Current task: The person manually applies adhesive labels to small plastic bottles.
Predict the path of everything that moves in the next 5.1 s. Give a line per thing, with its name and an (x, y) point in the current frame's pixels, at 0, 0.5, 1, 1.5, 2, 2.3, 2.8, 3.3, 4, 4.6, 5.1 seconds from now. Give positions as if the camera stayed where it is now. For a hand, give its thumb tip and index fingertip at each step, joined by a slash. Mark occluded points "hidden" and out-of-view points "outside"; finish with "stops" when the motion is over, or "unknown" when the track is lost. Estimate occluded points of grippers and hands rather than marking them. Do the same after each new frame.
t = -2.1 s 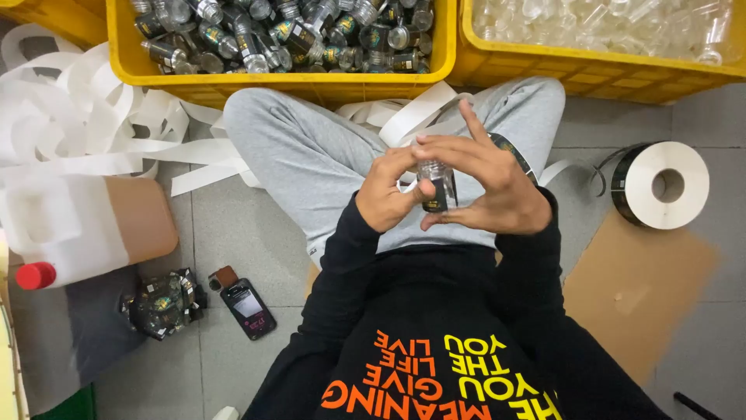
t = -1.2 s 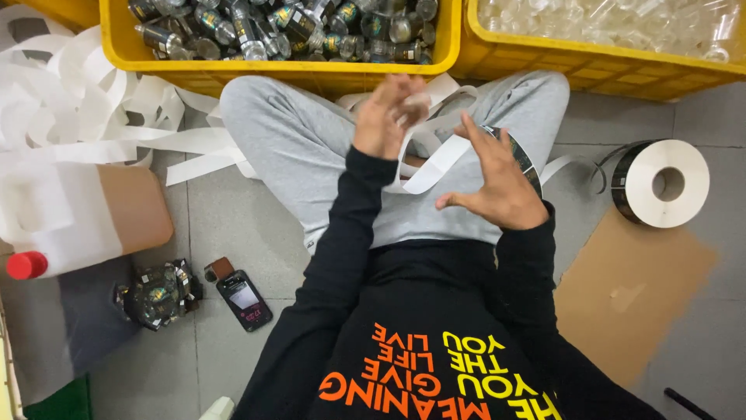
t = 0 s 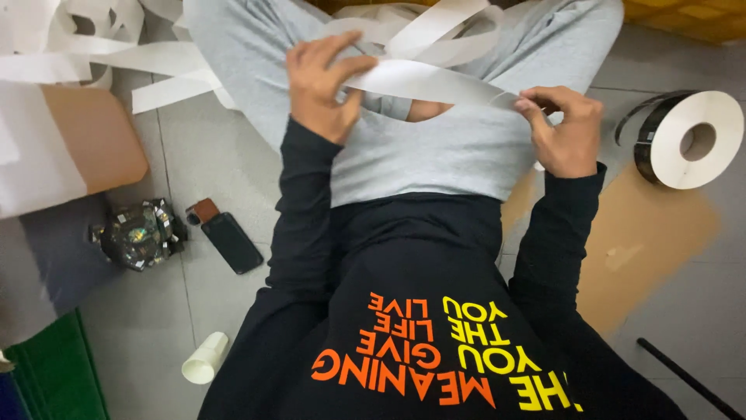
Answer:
long white backing strip with black labels: (449, 89) (423, 93) (465, 116) (450, 138) (470, 140) (473, 139) (474, 139) (472, 142) (468, 145) (483, 100) (518, 72)
black printed adhesive label: hidden (445, 99) (424, 91) (432, 122) (440, 135) (440, 135) (440, 134) (438, 136) (435, 134) (326, 80) (360, 90)
left hand: (352, 87)/(371, 63) (326, 77)/(317, 53) (297, 110)/(257, 36) (435, 182)/(432, 102) (451, 179)/(446, 121) (455, 180)/(451, 127) (453, 176)/(447, 117) (454, 188)/(451, 122) (438, 148)/(443, 128) (262, 81)/(290, 87) (305, 83)/(322, 72)
right hand: (520, 105)/(525, 93) (478, 154)/(489, 99) (474, 130)/(482, 128) (439, 155)/(450, 146) (449, 136)/(460, 133) (447, 132)/(462, 135) (450, 127)/(463, 135) (448, 130)/(463, 139) (443, 133)/(459, 145) (487, 112)/(503, 118) (489, 115)/(552, 85)

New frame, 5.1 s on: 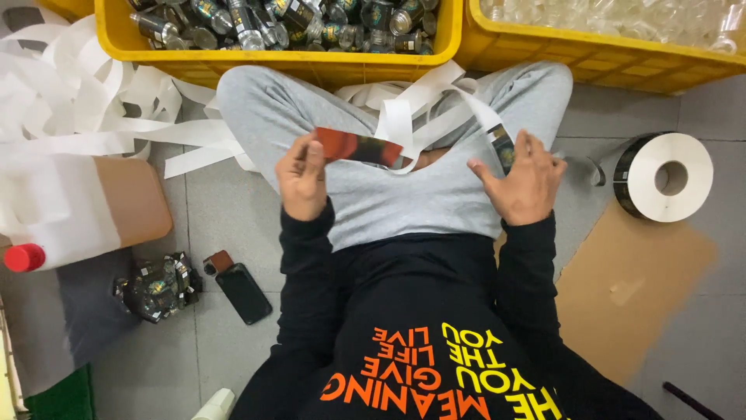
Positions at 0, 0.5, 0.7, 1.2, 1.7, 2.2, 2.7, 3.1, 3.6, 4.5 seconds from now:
small clear plastic bottle: hidden hidden hidden hidden hidden hidden hidden (536, 12) (469, 149) (466, 181)
black printed adhesive label: (358, 147) (411, 166) (411, 166) (402, 168) (387, 168) (370, 162) (362, 158) (360, 144) (432, 170) (429, 193)
left hand: (312, 144)/(326, 134) (390, 160)/(395, 145) (395, 161)/(398, 139) (382, 185)/(395, 140) (411, 198)/(402, 153) (381, 185)/(352, 119) (373, 183)/(344, 117) (382, 177)/(342, 122) (450, 216)/(437, 158) (432, 206)/(433, 174)
right hand: (470, 162)/(520, 135) (400, 189)/(421, 151) (401, 187)/(421, 151) (402, 189)/(414, 159) (399, 210)/(411, 169) outside (525, 7)/outside (527, 31)/outside (463, 177)/(493, 134) (453, 209)/(481, 134)

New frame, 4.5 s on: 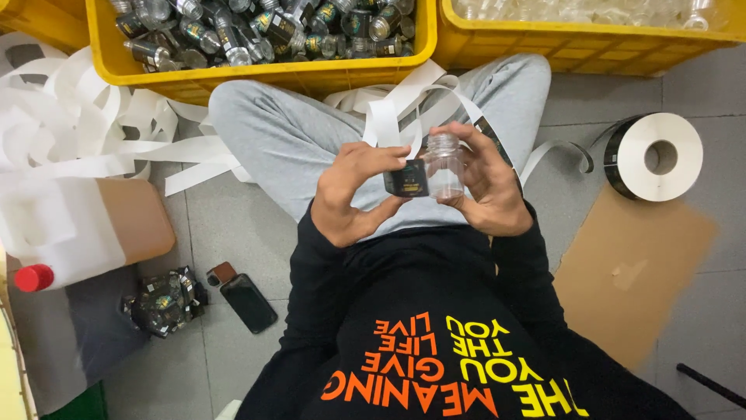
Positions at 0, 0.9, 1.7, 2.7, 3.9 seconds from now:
small clear plastic bottle: (444, 167) (440, 170) (440, 171) (439, 179) (422, 189)
black printed adhesive label: (406, 178) (415, 182) (414, 181) (413, 188) (414, 193)
left hand: (411, 192)/(406, 159) (412, 190)/(418, 169) (409, 188)/(418, 168) (415, 197)/(419, 171) (446, 218)/(436, 153)
right hand: (435, 196)/(454, 120) (431, 199)/(448, 128) (429, 200)/(447, 130) (428, 208)/(447, 139) (427, 213)/(435, 150)

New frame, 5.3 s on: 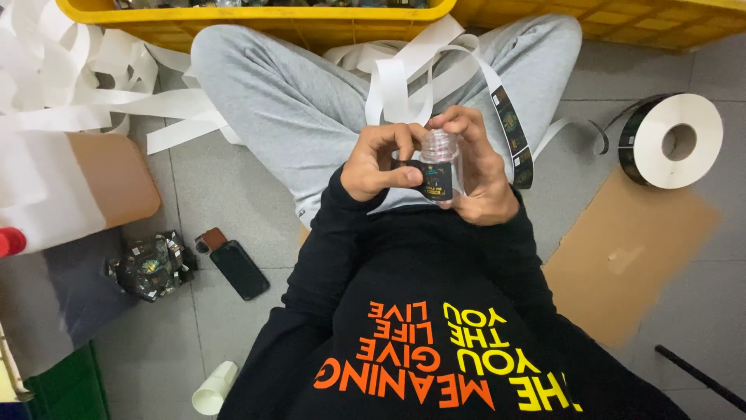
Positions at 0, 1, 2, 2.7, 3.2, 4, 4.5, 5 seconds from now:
small clear plastic bottle: (441, 167) (445, 156) (452, 155) (453, 175) (458, 188) (458, 172) (446, 169) (453, 175)
black printed adhesive label: (427, 180) (433, 168) (443, 171) (452, 189) (460, 203) (461, 184) (447, 179) (453, 183)
left hand: (420, 177)/(398, 168) (433, 172)/(415, 159) (440, 169)/(416, 139) (441, 192)/(426, 126) (430, 143)/(431, 125) (435, 189)/(448, 113) (441, 171)/(455, 115) (454, 220)/(463, 130)
right hand: (436, 198)/(444, 123) (422, 194)/(441, 118) (425, 218)/(464, 99) (431, 222)/(446, 146) (457, 243)/(449, 156) (466, 230)/(436, 133) (426, 223)/(435, 127) (428, 225)/(440, 134)

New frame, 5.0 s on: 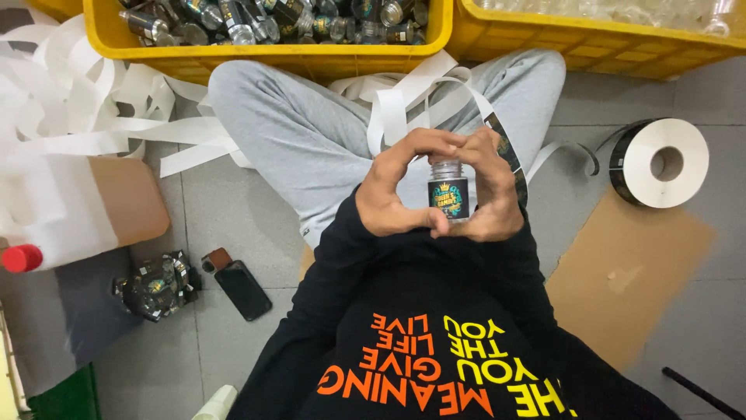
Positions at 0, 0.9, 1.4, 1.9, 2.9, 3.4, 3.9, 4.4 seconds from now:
small clear plastic bottle: (448, 191) (434, 195) (430, 179) (434, 180) (427, 184) (430, 184) (436, 184) (437, 181)
black printed adhesive label: (448, 198) (434, 203) (431, 189) (431, 189) (426, 191) (428, 192) (435, 194) (440, 192)
left hand: (450, 233)/(455, 150) (450, 231)/(454, 152) (435, 174)/(432, 135) (432, 190)/(435, 138) (448, 190)/(435, 136) (444, 188)/(437, 135) (439, 223)/(437, 138) (430, 195)/(437, 146)
right hand: (426, 239)/(434, 154) (411, 244)/(424, 167) (408, 215)/(428, 132) (407, 229)/(432, 140) (399, 206)/(423, 147) (401, 215)/(424, 150) (411, 210)/(432, 153) (426, 233)/(436, 146)

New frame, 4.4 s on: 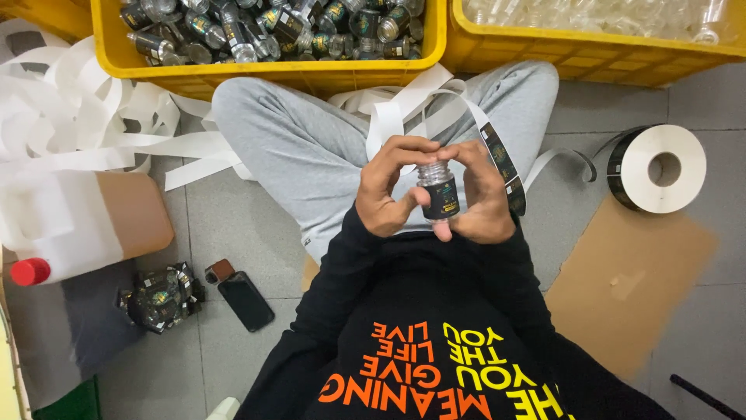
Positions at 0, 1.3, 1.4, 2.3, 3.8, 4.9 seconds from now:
small clear plastic bottle: (437, 189) (389, 143) (369, 109) hidden hidden hidden
long white backing strip with black labels: (483, 120) (483, 120) (483, 120) (471, 129) (487, 164) (470, 197)
black printed adhesive label: (439, 199) (386, 142) (365, 111) hidden hidden hidden
left hand: (429, 202)/(436, 154) (371, 132)/(376, 139) (350, 111)/(360, 116) (447, 171)/(446, 152) (464, 181)/(464, 153) (443, 211)/(457, 183)
right hand: (427, 240)/(436, 155) (444, 178)/(464, 126) (444, 177)/(462, 133) (475, 179)/(495, 156) (474, 179)/(495, 135) (538, 172)/(541, 166)

